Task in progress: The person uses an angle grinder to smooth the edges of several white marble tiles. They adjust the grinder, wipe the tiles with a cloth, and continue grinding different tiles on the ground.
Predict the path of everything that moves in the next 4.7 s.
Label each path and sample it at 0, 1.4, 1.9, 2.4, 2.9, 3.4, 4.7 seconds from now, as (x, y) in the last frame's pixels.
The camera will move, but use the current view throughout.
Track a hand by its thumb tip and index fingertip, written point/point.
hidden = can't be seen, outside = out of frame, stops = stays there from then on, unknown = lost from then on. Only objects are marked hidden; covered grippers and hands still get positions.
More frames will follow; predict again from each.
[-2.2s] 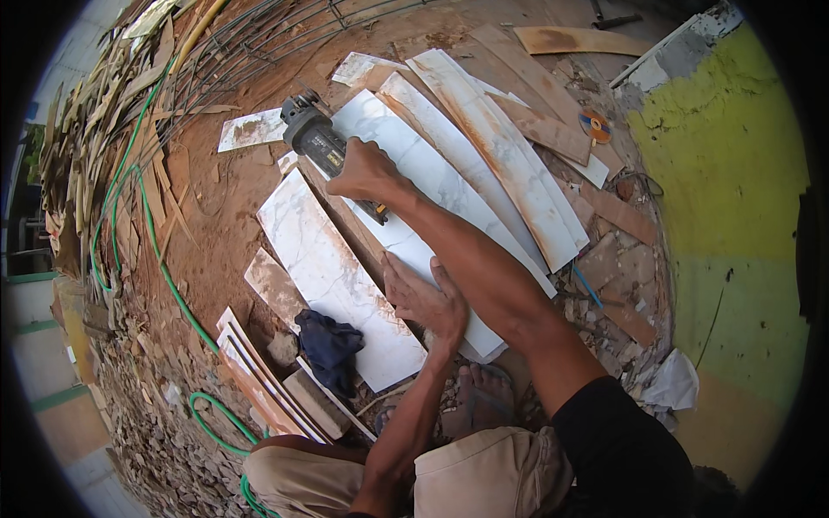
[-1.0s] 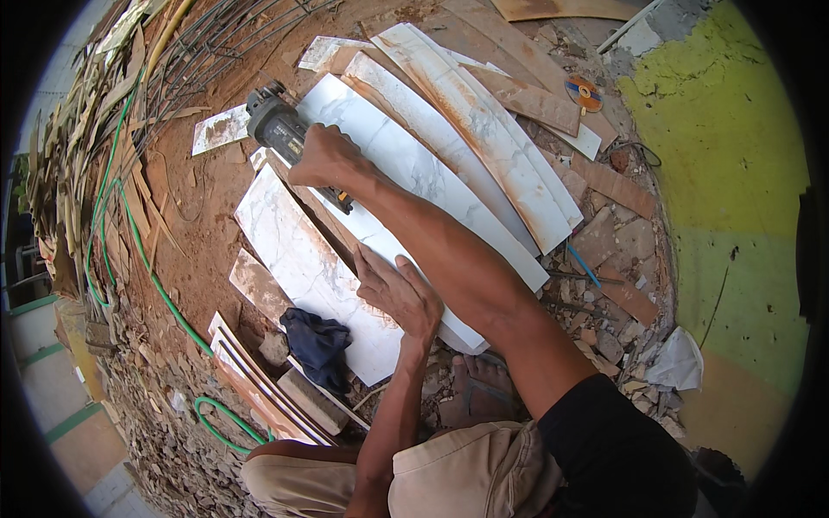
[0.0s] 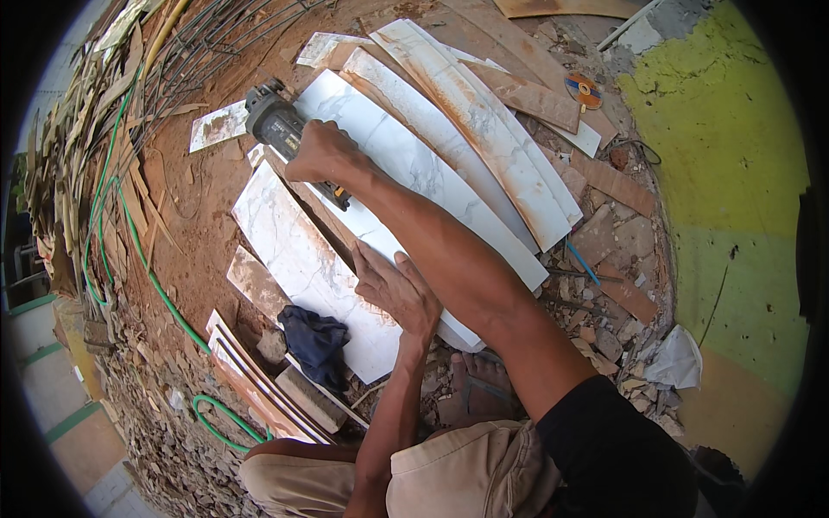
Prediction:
black and yellow angle grinder: (293, 141) (297, 145) (298, 144) (299, 144) (300, 146) (301, 150) (306, 154)

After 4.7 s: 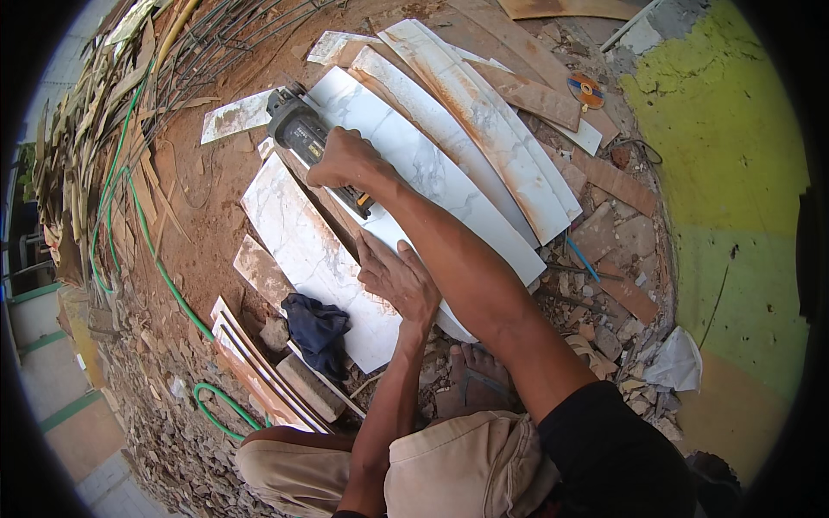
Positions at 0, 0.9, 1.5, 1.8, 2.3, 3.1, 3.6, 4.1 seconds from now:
black and yellow angle grinder: (315, 146) (319, 151) (324, 153) (325, 155) (326, 158) (331, 162) (325, 157) (321, 151)
right hand: (323, 180)/(336, 160) (328, 183)/(342, 166) (332, 187)/(346, 168) (338, 189)/(347, 167) (335, 194)/(352, 174) (341, 200)/(359, 177) (336, 193)/(352, 172) (330, 184)/(342, 165)

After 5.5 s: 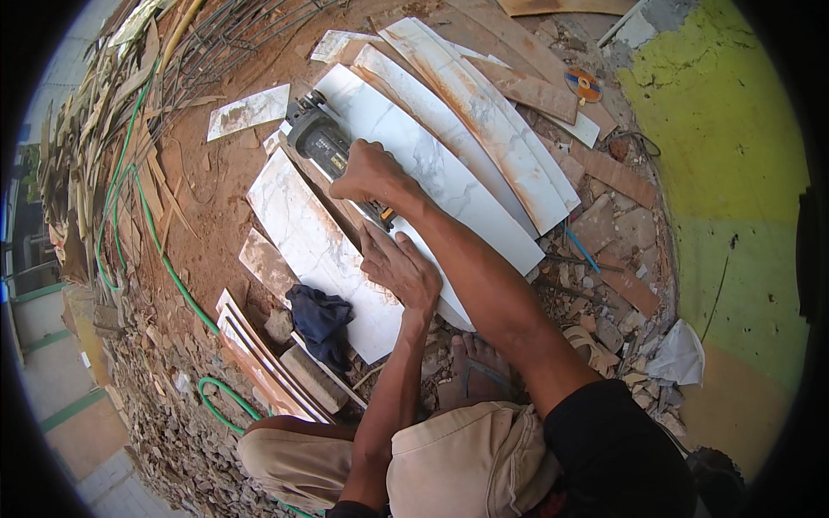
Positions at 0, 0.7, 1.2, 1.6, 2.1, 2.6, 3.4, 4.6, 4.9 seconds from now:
black and yellow angle grinder: (333, 155) (337, 160) (341, 163) (340, 164) (344, 167) (348, 170) (354, 176) (359, 186) (362, 187)
right hand: (345, 190)/(360, 169) (350, 194)/(368, 174) (354, 199)/(371, 180) (355, 199)/(371, 180) (359, 204)/(372, 181) (362, 208)/(377, 186) (370, 216)/(385, 194) (372, 231)/(391, 204) (373, 233)/(395, 204)

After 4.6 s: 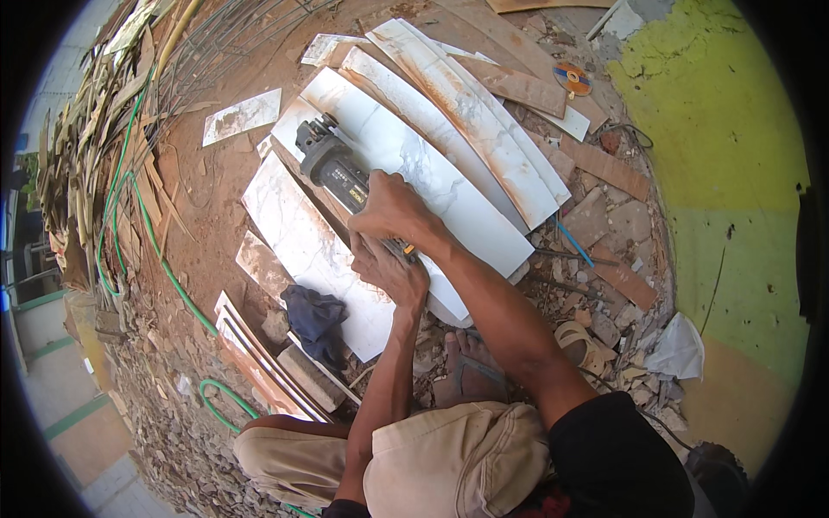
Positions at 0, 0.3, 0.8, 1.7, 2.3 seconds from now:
right hand: (361, 226)/(381, 199) (362, 228)/(384, 199) (367, 232)/(387, 200) (362, 210)/(377, 187) (367, 223)/(387, 200)

